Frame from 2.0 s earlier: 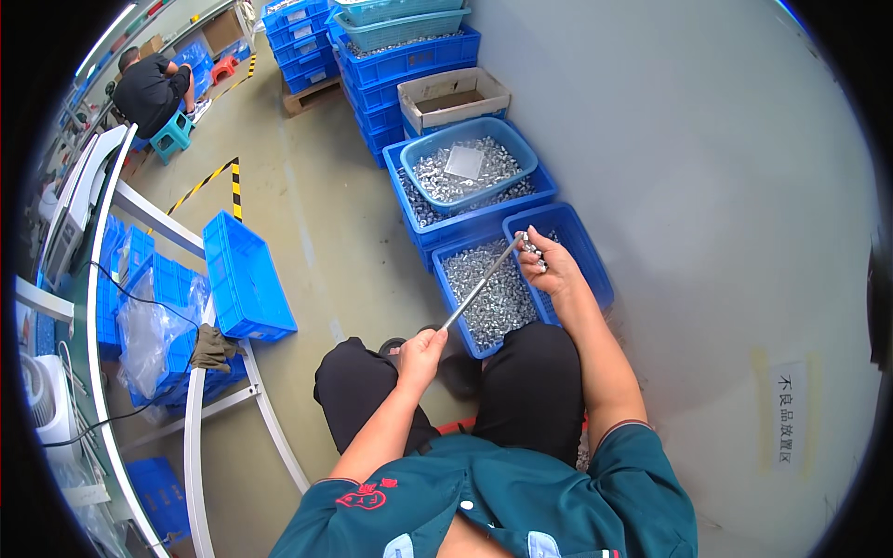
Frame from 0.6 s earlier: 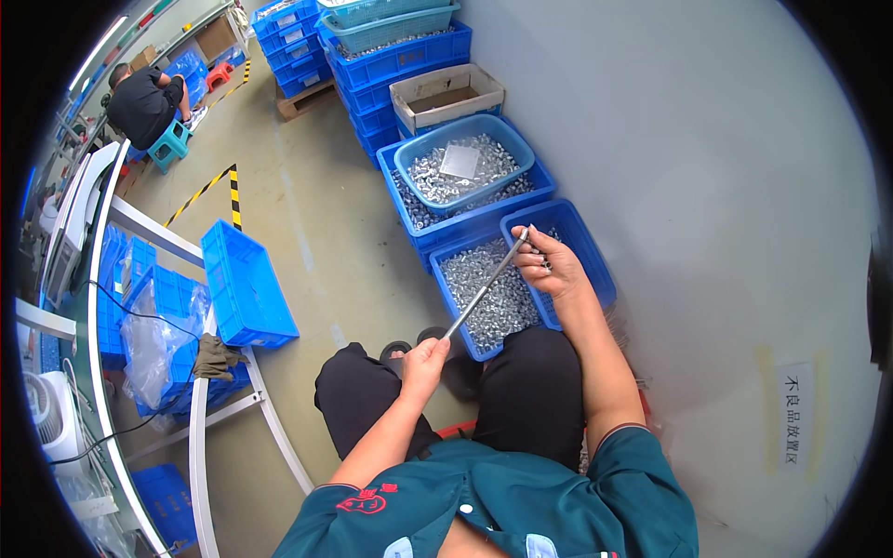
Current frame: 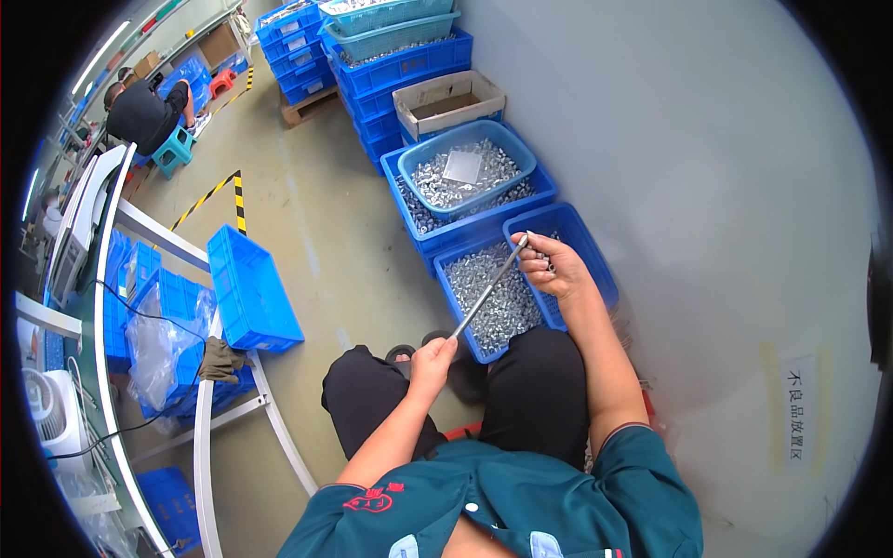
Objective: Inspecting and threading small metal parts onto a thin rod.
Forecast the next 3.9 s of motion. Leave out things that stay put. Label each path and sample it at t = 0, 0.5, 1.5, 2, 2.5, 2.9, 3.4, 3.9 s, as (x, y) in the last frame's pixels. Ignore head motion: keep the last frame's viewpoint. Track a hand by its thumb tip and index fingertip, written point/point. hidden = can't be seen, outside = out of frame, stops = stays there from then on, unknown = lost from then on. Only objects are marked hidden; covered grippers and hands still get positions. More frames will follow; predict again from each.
thin metal rod: (488, 290) (488, 272) (484, 291) (479, 280) (478, 287) stops
handful of small metal parts: (543, 259) (533, 277) (544, 261) (535, 272) (541, 261) stops
right hand: (531, 234)/(516, 239) (512, 253)/(504, 263) (528, 230)/(519, 236) (520, 240)/(503, 251) (530, 238)/(523, 235) stops

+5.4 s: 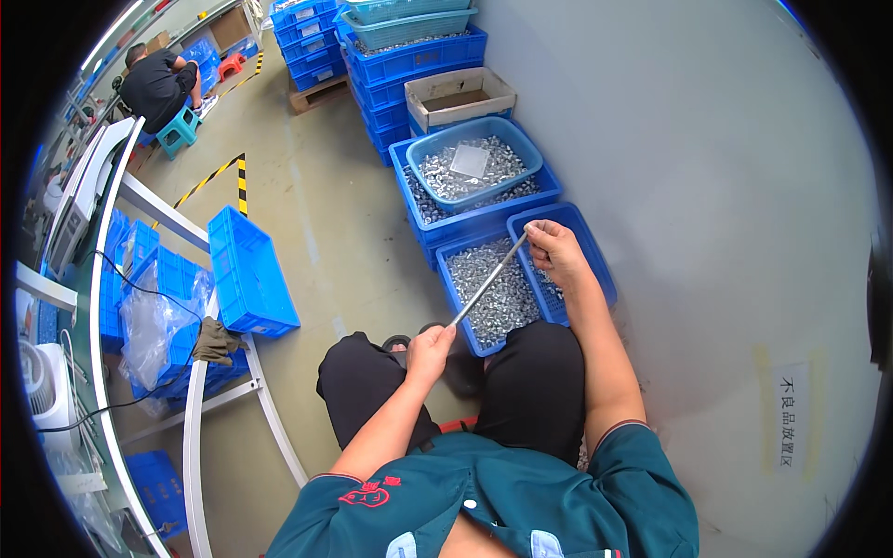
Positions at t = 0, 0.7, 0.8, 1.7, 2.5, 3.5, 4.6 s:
right hand: (530, 225)/(529, 230) (526, 242)/(519, 246) (528, 238)/(522, 242) (520, 239)/(520, 241) (529, 235)/(519, 247) (501, 253)/(504, 260) (534, 231)/(526, 232)

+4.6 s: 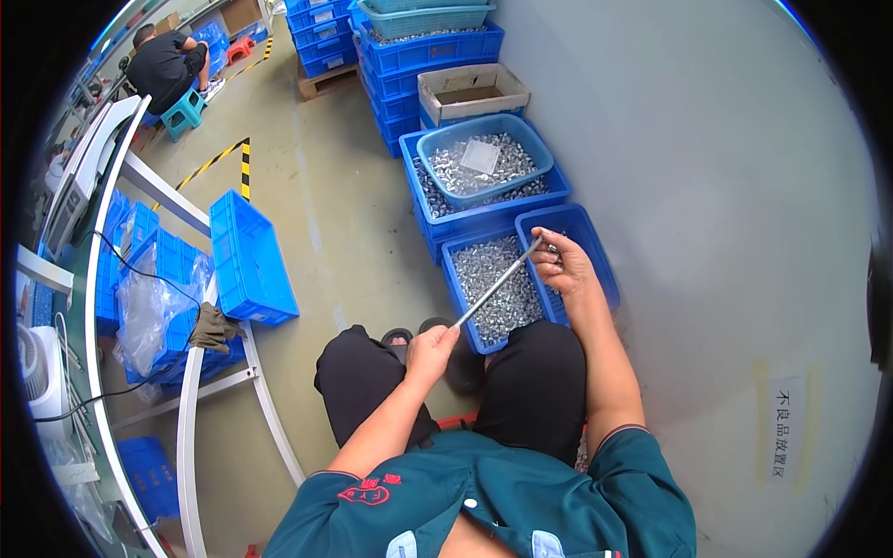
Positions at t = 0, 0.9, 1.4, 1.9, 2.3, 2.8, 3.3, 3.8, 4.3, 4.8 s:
left hand: (455, 327)/(441, 349) (453, 327)/(445, 345) (466, 328)/(461, 349) (458, 322)/(451, 344) (454, 320)/(448, 342) (451, 325)/(444, 346) (451, 327)/(439, 348) (448, 327)/(439, 346) (454, 325)/(447, 349) (452, 321)/(446, 343)
right hand: (545, 230)/(537, 231) (537, 230)/(535, 238) (552, 232)/(548, 237) (537, 224)/(535, 232) (527, 238)/(515, 241) (553, 223)/(542, 228) (543, 223)/(538, 234) (542, 224)/(536, 239) (543, 237)/(532, 238) (537, 238)/(526, 242)

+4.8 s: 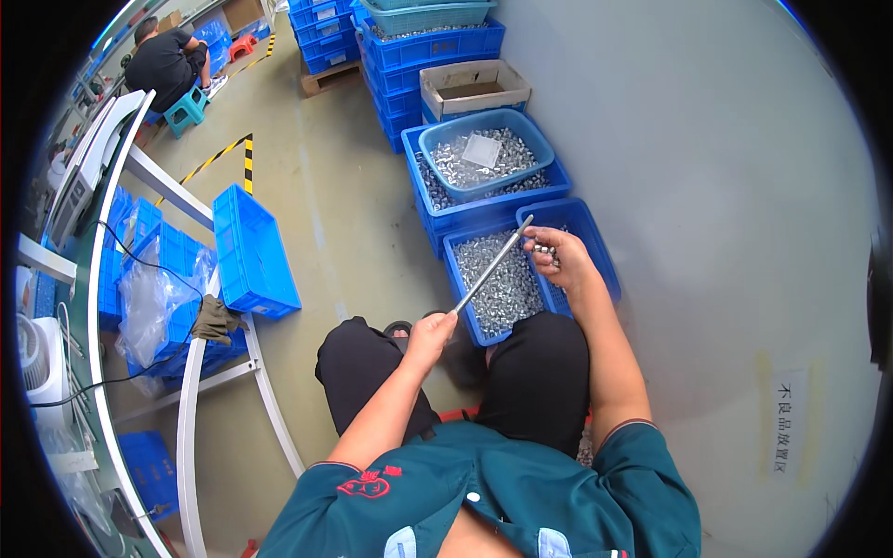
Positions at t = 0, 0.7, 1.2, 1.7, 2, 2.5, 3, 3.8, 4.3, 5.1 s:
right hand: (539, 231)/(528, 234) (549, 220)/(540, 227) (527, 231)/(513, 242) (546, 222)/(535, 225) (554, 215)/(541, 225) (540, 219)/(535, 233) (532, 236)/(525, 238) (547, 216)/(542, 230) (537, 224)/(543, 233) (543, 223)/(538, 229)

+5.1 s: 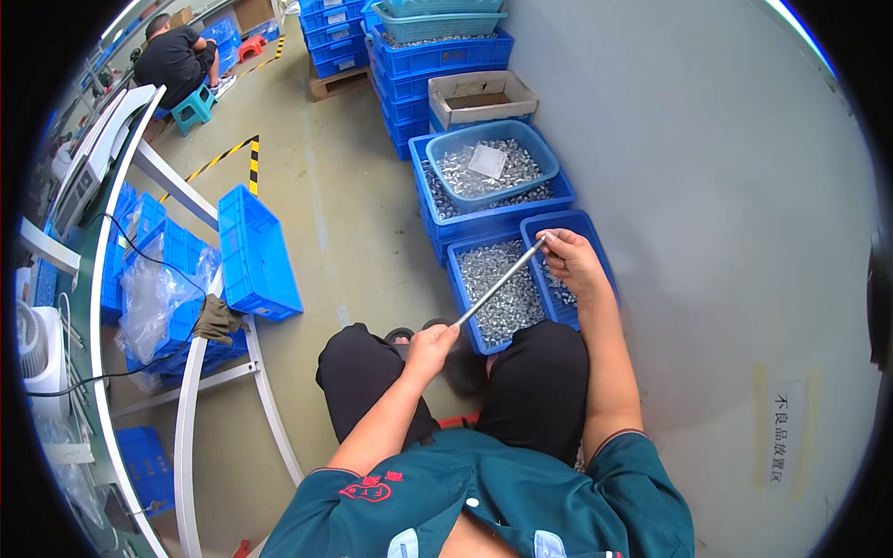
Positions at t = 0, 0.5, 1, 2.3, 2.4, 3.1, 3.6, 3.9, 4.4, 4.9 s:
thin metal rod: (501, 282) (490, 274) (501, 284) (546, 286) (546, 284) (492, 297) (490, 299) (500, 302) (507, 273) (507, 283)
handful of small metal parts: hidden (550, 262) (559, 259) hidden hidden (553, 284) (540, 270) (545, 276) (557, 290) (572, 274)
left hand: (454, 326)/(446, 347) (450, 321)/(445, 343) (455, 326)/(443, 345) (517, 310)/(517, 331) (516, 314)/(517, 334) (471, 343)/(474, 354) (459, 346)/(463, 355) (464, 350)/(467, 358) (470, 330)/(473, 340) (464, 341)/(468, 351)
right hand: (547, 234)/(541, 240) (544, 241)/(533, 244) (553, 228)/(544, 239) (532, 318)/(528, 317) (533, 317)/(528, 316) (546, 268)/(543, 270) (537, 244)/(531, 258) (542, 238)/(536, 252) (535, 282)/(527, 276) (566, 245)/(559, 258)

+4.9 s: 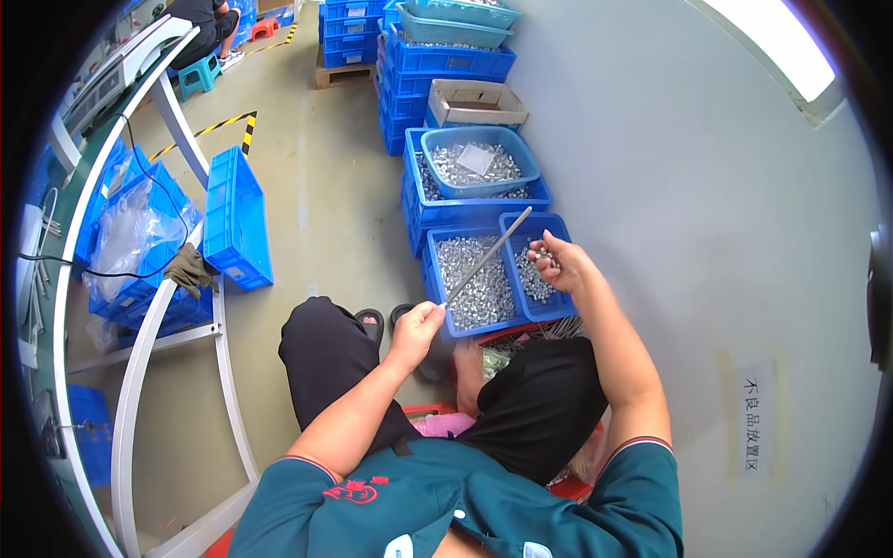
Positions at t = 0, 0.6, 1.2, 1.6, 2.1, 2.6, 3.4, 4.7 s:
thin metal rod: (487, 257) (482, 274) (482, 273) (488, 258) (490, 266) (487, 267) (485, 257) (484, 269)
handful of small metal parts: (547, 258) (547, 245) (546, 243) (535, 254) (561, 241) (548, 241) hidden hidden
right hand: (544, 231)/(536, 243) (541, 221)/(532, 230) (532, 218)/(527, 228) (522, 228)/(506, 237) (558, 215)/(546, 222) (539, 213)/(526, 220) (500, 237)/(492, 244) (531, 213)/(523, 220)

